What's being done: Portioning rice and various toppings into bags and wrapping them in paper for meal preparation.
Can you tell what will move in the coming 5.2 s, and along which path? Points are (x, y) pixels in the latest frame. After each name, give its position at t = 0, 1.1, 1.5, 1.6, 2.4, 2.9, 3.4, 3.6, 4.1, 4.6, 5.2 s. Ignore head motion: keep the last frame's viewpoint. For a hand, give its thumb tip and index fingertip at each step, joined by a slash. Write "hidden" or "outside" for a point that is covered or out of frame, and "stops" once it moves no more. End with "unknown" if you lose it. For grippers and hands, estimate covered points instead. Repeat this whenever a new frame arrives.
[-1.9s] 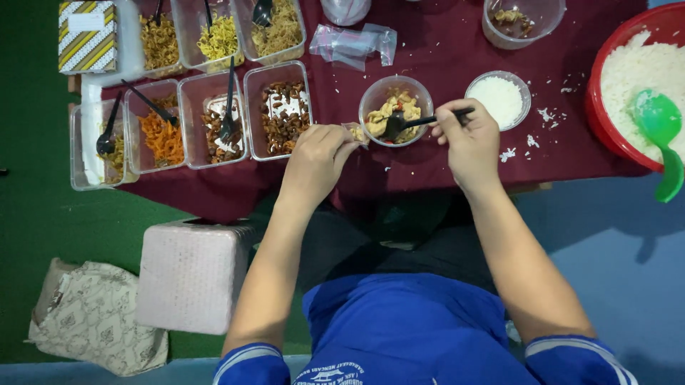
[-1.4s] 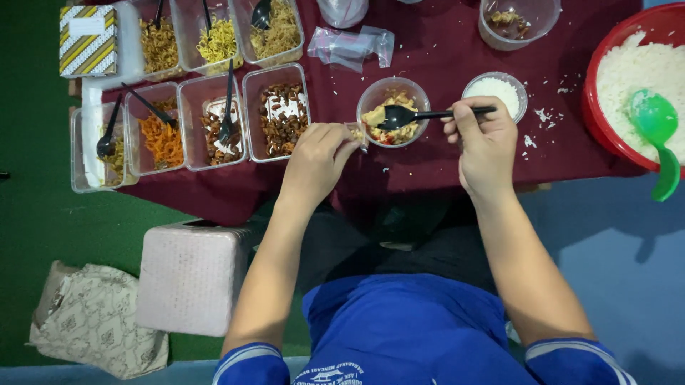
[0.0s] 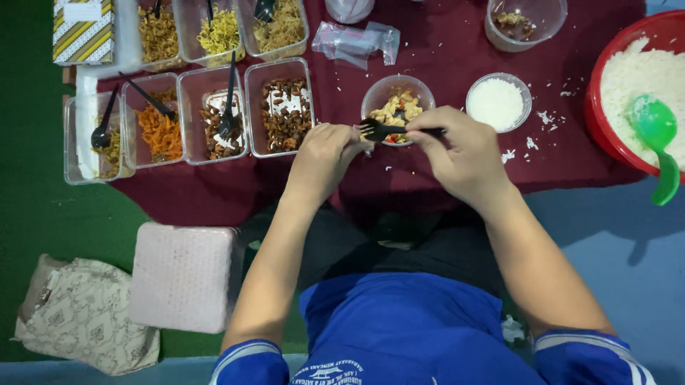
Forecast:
round clear cup of yellow topping with chili: (397, 109) (397, 109) (397, 109) (397, 109) (397, 109) (397, 109) (388, 109) (364, 105) (356, 106) stops
black plastic spork: (399, 129) (422, 118) stops
small zip bag of yellow topping: (364, 141) (416, 193) (417, 191) (417, 192) (397, 199) (414, 206) (476, 181) (464, 160) (446, 111) (453, 104) (459, 110)
small round cup of white rice: (498, 103) (498, 103) (498, 103) (498, 103) (498, 103) (498, 103) (498, 103) (498, 103) (493, 102) (514, 105) (524, 106)
left hand: (366, 143)/(358, 145) (418, 180)/(412, 180) (418, 187)/(419, 179) (417, 187)/(417, 183) (399, 198)/(398, 197) (409, 195)/(401, 182) (357, 114)/(356, 104) (338, 120)/(334, 108) (400, 152)/(396, 132) (462, 167)/(460, 127) (366, 144)/(366, 127)
right hand: (412, 127)/(410, 126) (397, 201)/(403, 176) (402, 200)/(400, 184) (403, 199)/(401, 181) (399, 200)/(399, 196) (419, 199)/(420, 203) (492, 172)/(492, 169) (477, 146)/(473, 148) (467, 128)/(521, 76) (485, 126)/(541, 80) (465, 158)/(466, 156)

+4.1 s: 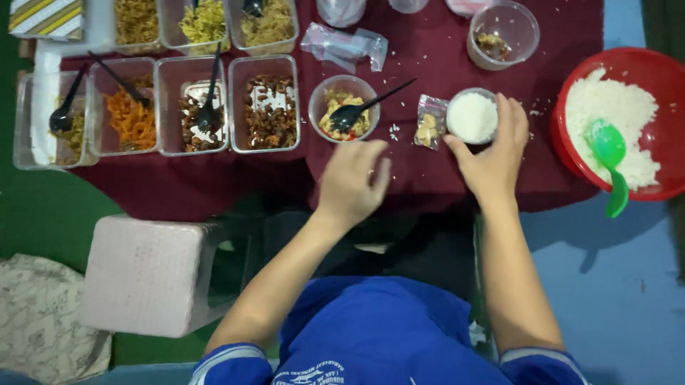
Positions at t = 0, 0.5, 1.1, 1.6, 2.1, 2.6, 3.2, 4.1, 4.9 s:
round clear cup of yellow topping with chili: (344, 109) (344, 109) (343, 106) (354, 120) (359, 123) (402, 88) (419, 47) (420, 41) (420, 41)
black plastic spork: (369, 104) (369, 104) (369, 104) (369, 104) (408, 132) (467, 134) (481, 125) (444, 52) (444, 52)
small round cup of white rice: (473, 117) (489, 121) stops
left hand: (385, 158)/(383, 138) (442, 176)/(442, 138) (352, 148)/(353, 131) (348, 153)/(355, 152) (353, 152)/(358, 151) (391, 115)/(397, 117) (418, 75)/(415, 76) (356, 102)/(357, 88) (376, 135)/(375, 131)
right hand: (448, 139)/(500, 95) (464, 139)/(516, 100) (445, 167)/(447, 166) (389, 132)/(400, 113) (421, 137)/(420, 128) (487, 149)/(487, 136) (503, 145)/(496, 131) (484, 65)/(478, 60) (383, 178)/(429, 121)

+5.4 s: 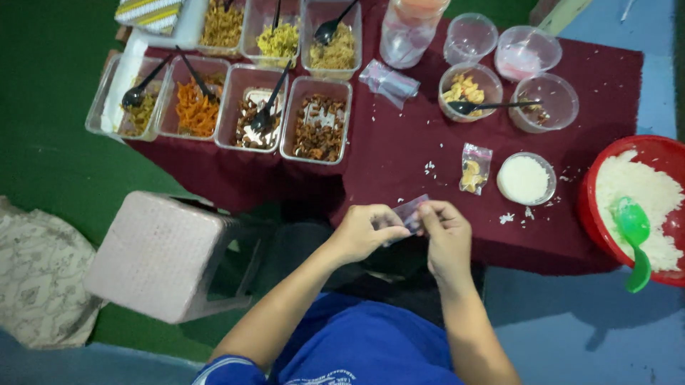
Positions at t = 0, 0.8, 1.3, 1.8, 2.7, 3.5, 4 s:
small clear zip bag: (410, 214) (360, 242) (248, 164) (192, 99) (198, 102) (337, 182) (347, 196)
rectangular clear container of fried noodles: (223, 25) (223, 25) (223, 25) (211, 13) outside (408, 160) (409, 158)
left hand: (405, 230)/(402, 223) (358, 227)/(361, 223) (231, 154)/(233, 150) (177, 89)/(178, 87) (182, 96)/(182, 92) (320, 163)/(322, 159) (334, 179)/(336, 176)
right hand: (421, 206)/(419, 205) (363, 228)/(363, 218) (280, 108)/(276, 94) (233, 58)/(228, 54) (242, 56)/(234, 43) (392, 204)/(390, 204) (407, 205)/(417, 186)

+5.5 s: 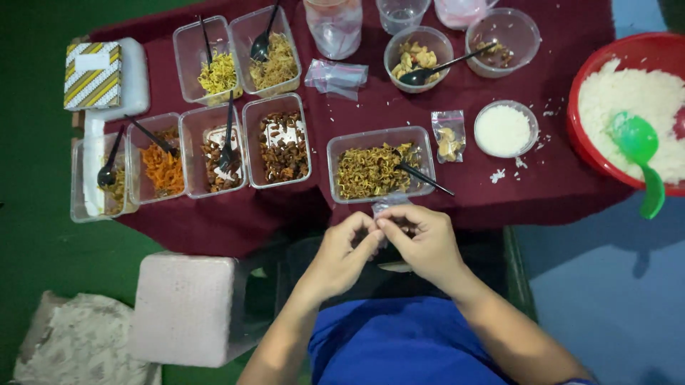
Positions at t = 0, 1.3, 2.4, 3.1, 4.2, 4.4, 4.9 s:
small clear zip bag: (390, 211) (358, 224) (343, 179) (331, 182) (332, 174) (343, 168) (361, 171)
black plastic spork: (422, 176) (422, 176) (409, 159) (412, 161) (414, 149) (422, 148) (393, 159)
left hand: (379, 232)/(378, 239) (363, 232)/(364, 228) (334, 190)/(334, 188) (331, 189)/(327, 187) (339, 178)/(331, 175) (343, 175)/(338, 181) (361, 176)/(358, 174)
right hand: (380, 221)/(379, 217) (390, 241)/(392, 231) (404, 158)/(400, 148) (429, 156)/(421, 155) (436, 149)/(426, 142) (446, 143)/(440, 138) (406, 157)/(394, 152)

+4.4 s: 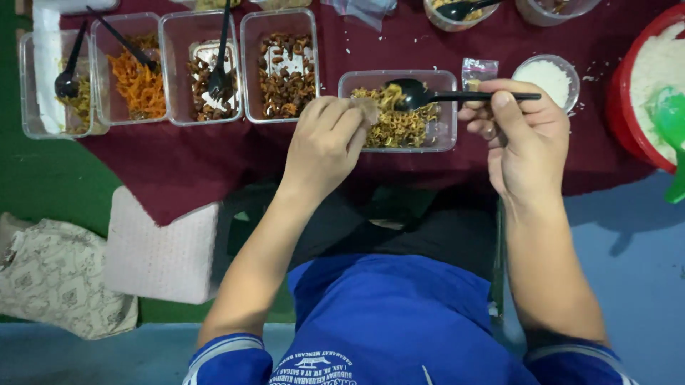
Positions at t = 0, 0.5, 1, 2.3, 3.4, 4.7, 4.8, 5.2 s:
small clear zip bag: (365, 109) (383, 115) (389, 117) (372, 129) (372, 127) (381, 133) (380, 131) (377, 123)
black plastic spork: (460, 96) (431, 105) (409, 95) (434, 101) (461, 108) (449, 109) (452, 106) (457, 108)
left hand: (364, 118)/(358, 124) (382, 122)/(379, 118) (386, 124)/(381, 119) (364, 126)/(364, 119) (370, 128)/(368, 124) (380, 132)/(381, 130) (378, 132)/(377, 129) (375, 132)/(373, 129)
right hand: (493, 93)/(485, 87) (449, 103)/(436, 95) (409, 96)/(394, 95) (440, 103)/(436, 96) (484, 104)/(479, 99) (457, 99)/(451, 99) (456, 100)/(449, 100) (469, 103)/(461, 100)

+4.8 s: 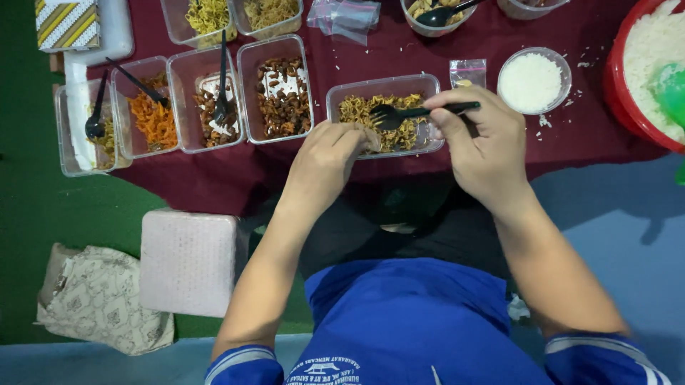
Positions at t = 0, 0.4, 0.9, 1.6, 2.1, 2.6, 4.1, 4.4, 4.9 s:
small clear zip bag: (369, 140) (366, 133) (361, 138) (355, 136) (360, 131) (365, 136) stops
black plastic spork: (424, 111) (430, 113) (450, 104) (429, 117) (451, 101) (425, 111) (429, 102) (422, 103) (431, 102)
left hand: (367, 142)/(366, 138) (366, 141)/(363, 139) (360, 139)/(358, 138) (352, 138)/(353, 135) (357, 133)/(357, 129) (367, 133)/(364, 132) (350, 126)/(358, 125) (375, 135)/(364, 131) (362, 130)/(362, 129)
right hand: (430, 105)/(424, 106) (444, 106)/(438, 104) (455, 92)/(451, 96) (444, 111)/(439, 105) (476, 93)/(470, 90) (434, 107)/(429, 103) (437, 93)/(430, 92) (427, 101)/(422, 97) (445, 91)/(439, 91)

